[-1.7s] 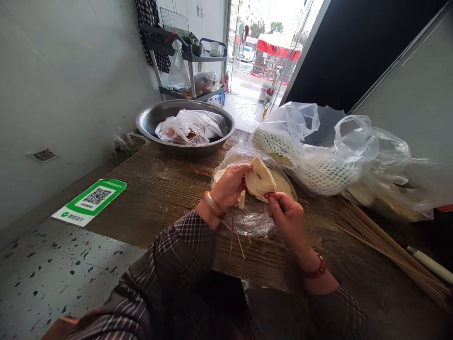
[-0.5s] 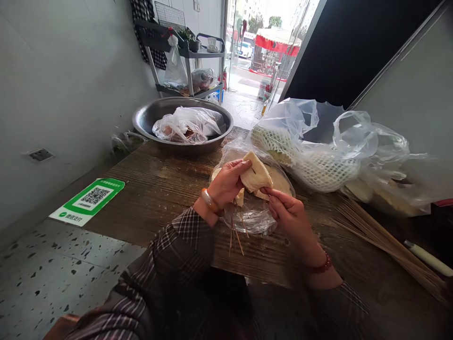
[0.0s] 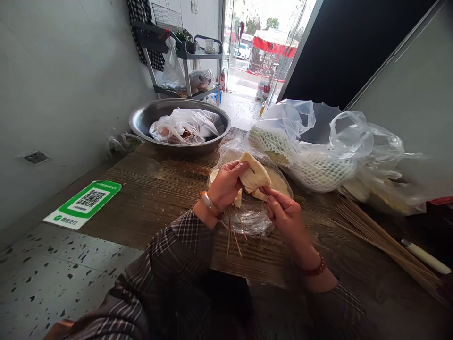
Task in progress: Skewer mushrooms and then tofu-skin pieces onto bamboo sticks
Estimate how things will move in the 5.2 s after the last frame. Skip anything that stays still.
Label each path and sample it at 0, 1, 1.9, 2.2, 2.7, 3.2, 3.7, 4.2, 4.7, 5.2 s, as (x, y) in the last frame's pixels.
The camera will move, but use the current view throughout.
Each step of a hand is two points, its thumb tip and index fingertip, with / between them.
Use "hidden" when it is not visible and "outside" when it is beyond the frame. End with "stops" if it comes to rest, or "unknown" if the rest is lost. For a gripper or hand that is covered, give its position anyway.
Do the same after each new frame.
left hand: (253, 164)/(254, 165) (257, 169)/(257, 168) (259, 171)/(257, 169) (255, 163)/(252, 163) (253, 163)/(249, 165) (256, 166)/(251, 167) (256, 165)/(253, 165) (252, 165)/(248, 172) (254, 166)/(246, 176) (260, 165)/(261, 171)

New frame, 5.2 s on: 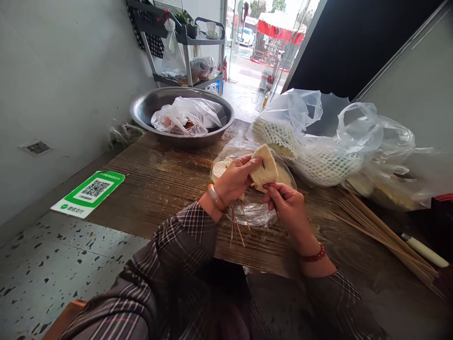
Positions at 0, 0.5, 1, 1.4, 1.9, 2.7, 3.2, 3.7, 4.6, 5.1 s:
flat beige tofu-skin piece: (264, 167) (254, 164) (257, 163) (267, 159) (249, 174) (232, 168) (232, 169) (231, 174) stops
thin bamboo skewer: (269, 188) (263, 184) (267, 184) (280, 183) (260, 192) (227, 188) (233, 200) (219, 212) stops
flat beige tofu-skin piece: hidden hidden hidden hidden hidden hidden hidden hidden (264, 173) (269, 181)
left hand: (265, 157)/(266, 163) (256, 150)/(257, 153) (260, 152)/(261, 155) (230, 135)/(232, 134) (225, 151)/(232, 143) (225, 141)/(230, 150) (225, 140)/(233, 145) (239, 163)/(242, 147) (233, 155)/(234, 136) (227, 156)/(235, 133)
right hand: (268, 188)/(262, 188) (264, 192)/(258, 191) (265, 190)/(260, 189) (278, 190)/(270, 190) (261, 196)/(257, 199) (229, 176)/(230, 182) (227, 175)/(227, 182) (250, 160)/(248, 169) (253, 174)/(253, 174) (276, 177)/(277, 179)

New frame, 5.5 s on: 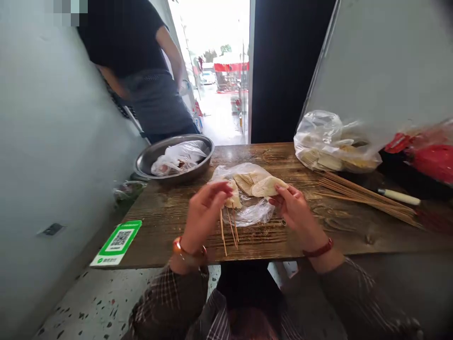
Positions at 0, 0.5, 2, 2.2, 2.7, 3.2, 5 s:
flat beige tofu-skin piece: (268, 187) (268, 213) (212, 191) (211, 190) (205, 187) (203, 172) (242, 184)
left hand: (226, 192)/(229, 184) (255, 219)/(269, 213) (211, 186)/(216, 181) (209, 184)/(215, 181) (201, 181)/(206, 178) (212, 169)/(213, 163) (238, 177)/(242, 175)
right hand: (275, 186)/(275, 185) (279, 219)/(275, 211) (272, 212)/(281, 188) (271, 211)/(279, 191) (272, 210)/(276, 192) (263, 209)/(268, 186) (325, 196)/(325, 195)

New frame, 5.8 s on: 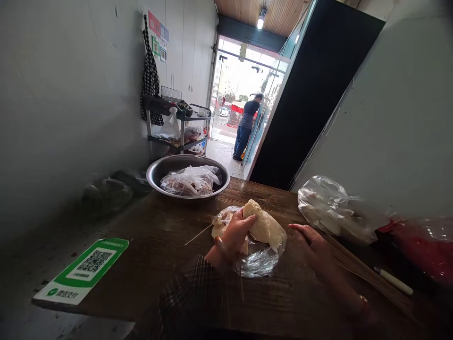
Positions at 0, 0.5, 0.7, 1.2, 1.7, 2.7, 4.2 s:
flat beige tofu-skin piece: (263, 225) (252, 208) (251, 210) (253, 210) (263, 214) (261, 218) (260, 212)
thin bamboo skewer: hidden (281, 228) (269, 232) (268, 226) (272, 226) (278, 226) (290, 220)
left hand: (262, 215)/(258, 213) (254, 207)/(250, 202) (253, 206)/(249, 200) (253, 208)/(251, 199) (264, 214)/(260, 205) (266, 214)/(261, 209) (265, 214)/(257, 204)
right hand: (295, 232)/(288, 227) (285, 235)/(278, 228) (274, 241)/(266, 233) (272, 235)/(264, 229) unknown

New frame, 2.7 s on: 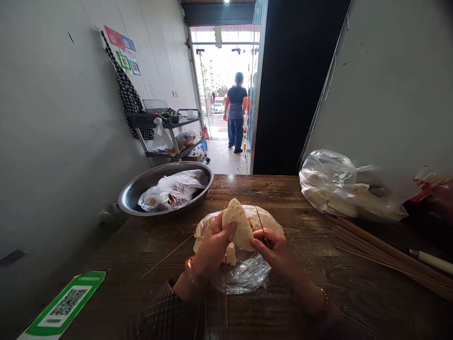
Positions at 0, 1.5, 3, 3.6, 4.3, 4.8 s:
flat beige tofu-skin piece: (239, 225) (234, 218) (233, 212) (237, 217) (237, 224) (242, 225)
thin bamboo skewer: (263, 230) (275, 219) (248, 241) (252, 241) (255, 244) (258, 242)
left hand: (239, 222)/(239, 213) (237, 221)/(232, 208) (238, 222)/(229, 200) (240, 223)/(232, 201) (238, 226)/(238, 212) (243, 228)/(243, 213)
right hand: (250, 240)/(248, 243) (270, 227)/(260, 226) (253, 247)/(244, 248) (253, 245)/(250, 247) (255, 248)/(257, 260) (254, 247)/(254, 253)

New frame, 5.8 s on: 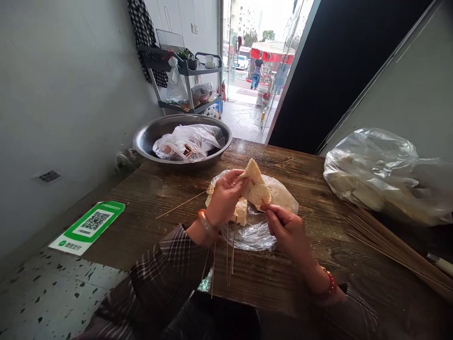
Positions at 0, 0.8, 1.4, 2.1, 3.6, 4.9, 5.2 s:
left hand: (253, 179)/(250, 176) (253, 180)/(252, 178) (248, 180)/(248, 186) (253, 185)/(252, 192) (245, 173)/(248, 172) (241, 167)/(247, 172) (242, 170)/(244, 170)
right hand: (267, 211)/(260, 209) (267, 212)/(260, 213) (265, 215)/(259, 215) (265, 214)/(266, 226) (263, 215)/(256, 210) (268, 215)/(259, 212) (266, 215)/(258, 213)

